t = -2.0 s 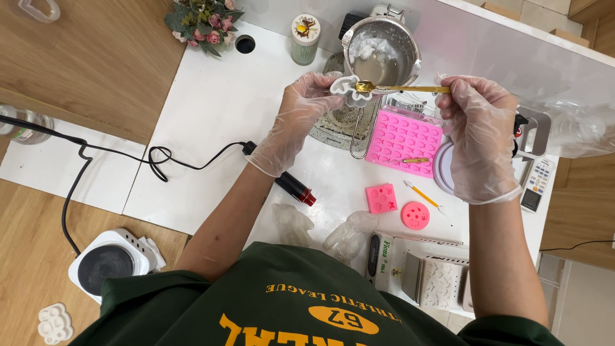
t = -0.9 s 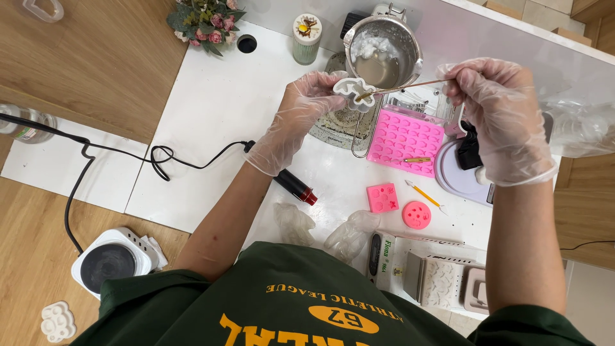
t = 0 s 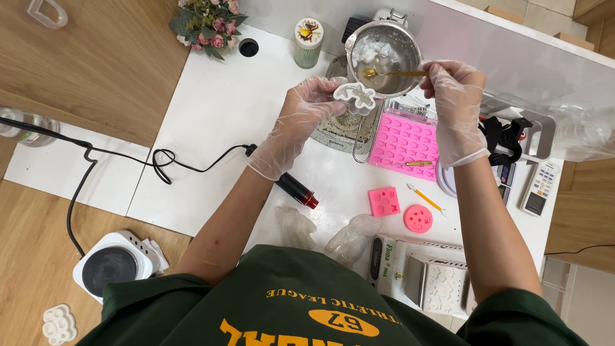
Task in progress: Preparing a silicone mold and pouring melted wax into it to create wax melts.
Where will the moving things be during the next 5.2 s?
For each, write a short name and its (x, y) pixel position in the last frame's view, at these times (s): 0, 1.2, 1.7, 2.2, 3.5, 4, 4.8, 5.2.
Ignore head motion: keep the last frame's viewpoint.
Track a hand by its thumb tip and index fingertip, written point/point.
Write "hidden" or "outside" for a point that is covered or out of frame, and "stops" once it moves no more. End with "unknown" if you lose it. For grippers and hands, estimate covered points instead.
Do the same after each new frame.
long gold spoon: (400, 73) (416, 71) (396, 80) (410, 81) (412, 73) (411, 85) (409, 73) (399, 80)
right hand: (433, 63)/(423, 66) (466, 72)/(453, 71) (436, 73)/(427, 74) (465, 74)/(453, 76) (459, 69)/(449, 71) (467, 84)/(455, 83) (443, 68)/(433, 69) (437, 74)/(428, 76)

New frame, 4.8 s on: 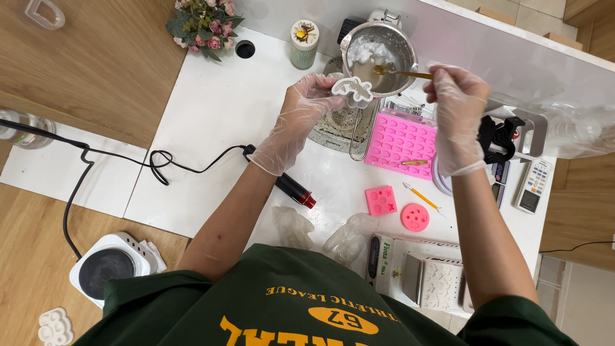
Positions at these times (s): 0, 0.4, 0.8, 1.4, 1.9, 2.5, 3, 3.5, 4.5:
long gold spoon: (406, 73) (397, 81) (414, 72) (418, 86) (416, 78) (397, 81) (398, 82) (394, 84) (402, 80)
right hand: (440, 69)/(430, 69) (434, 74)/(425, 76) (469, 68)/(458, 70) (472, 88)/(459, 85) (465, 79)/(453, 78) (437, 77)/(428, 77) (454, 76)/(442, 78) (442, 81)/(432, 79) (436, 77)/(425, 77)

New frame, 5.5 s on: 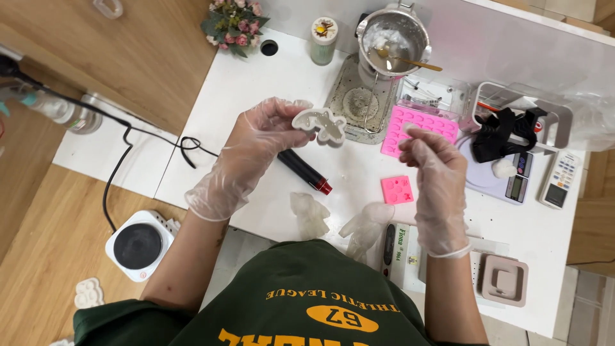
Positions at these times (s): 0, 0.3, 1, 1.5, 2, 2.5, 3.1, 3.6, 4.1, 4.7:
white irregular silicone mold: (320, 125) (306, 148) (277, 179) (310, 159) (304, 157) (300, 156) (310, 155) (326, 148) (333, 139) (315, 146)
left hand: (305, 135)/(306, 113) (289, 158)/(290, 133) (260, 192)/(259, 163) (293, 169)/(296, 145) (289, 167)/(290, 144) (285, 168)/(284, 144) (293, 167)/(289, 146) (285, 154)/(291, 129) (245, 131)/(276, 126) (217, 141)/(255, 133)
right hand: (418, 141)/(410, 130) (363, 152)/(351, 144) (317, 173)/(298, 168) (313, 187)/(319, 143) (322, 183)/(325, 140) (323, 184)/(323, 136) (317, 176)/(318, 142) (332, 166)/(335, 135) (341, 157)/(343, 126) (324, 163)/(324, 130)

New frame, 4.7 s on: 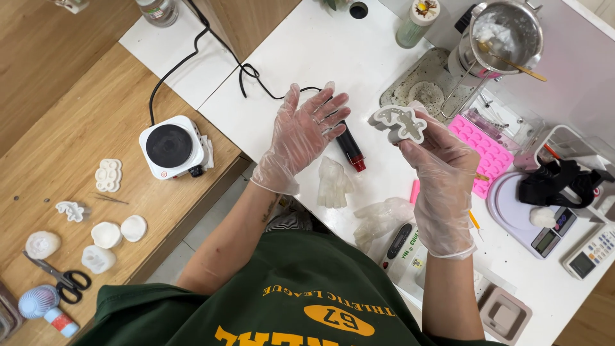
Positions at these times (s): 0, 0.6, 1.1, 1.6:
white irregular silicone mold: (400, 124) (309, 137) (119, 209) outside
left hand: (294, 86)/(333, 91) (251, 117)/(283, 111) (104, 195)/(129, 174) outside
right hand: (403, 144)/(415, 111) (317, 158)/(322, 119) (133, 225)/(122, 188) outside

